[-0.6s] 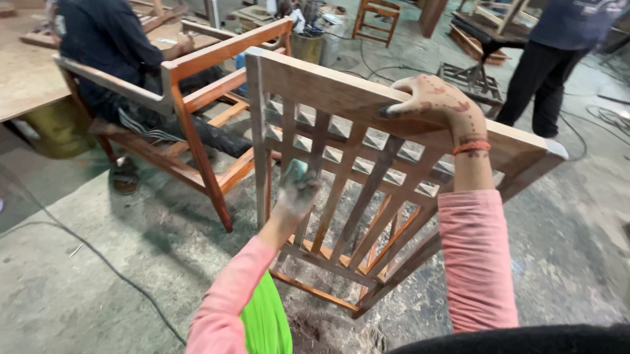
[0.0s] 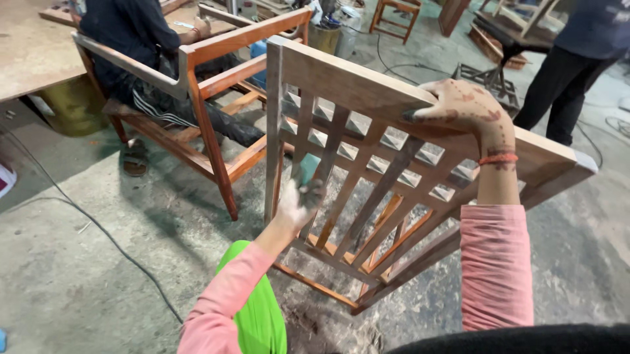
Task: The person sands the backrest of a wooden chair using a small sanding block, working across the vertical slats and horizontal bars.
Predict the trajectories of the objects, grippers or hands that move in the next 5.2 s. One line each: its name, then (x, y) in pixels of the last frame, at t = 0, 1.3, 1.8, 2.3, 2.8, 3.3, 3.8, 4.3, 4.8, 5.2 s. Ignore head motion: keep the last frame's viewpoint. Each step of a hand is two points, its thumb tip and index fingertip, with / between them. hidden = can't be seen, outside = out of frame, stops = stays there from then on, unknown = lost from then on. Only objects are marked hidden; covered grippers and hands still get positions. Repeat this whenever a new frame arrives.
small teal sanding block: (308, 168) (282, 173) (278, 173) (293, 152) (289, 154) (285, 160) (291, 153) (287, 153) stops
left hand: (300, 166)/(306, 172) (268, 189)/(275, 180) (262, 184)/(270, 177) (292, 139)/(298, 143) (285, 145)/(292, 149) (280, 154)/(289, 157) (290, 144)/(295, 148) (281, 150)/(288, 153) (280, 157)/(288, 160) (275, 160)/(284, 159)

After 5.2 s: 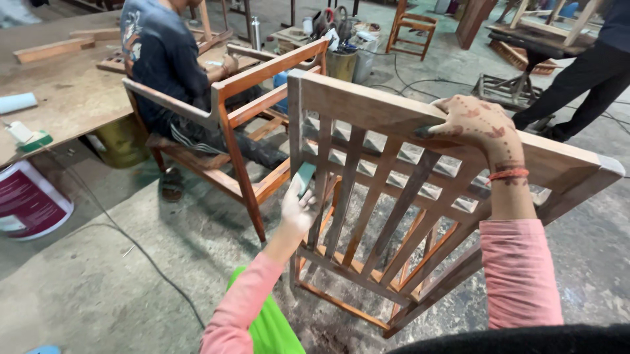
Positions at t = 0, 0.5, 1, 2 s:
left hand: (296, 181)/(304, 179) (301, 173)/(307, 176) (304, 166)/(311, 169) (299, 165)/(308, 169)

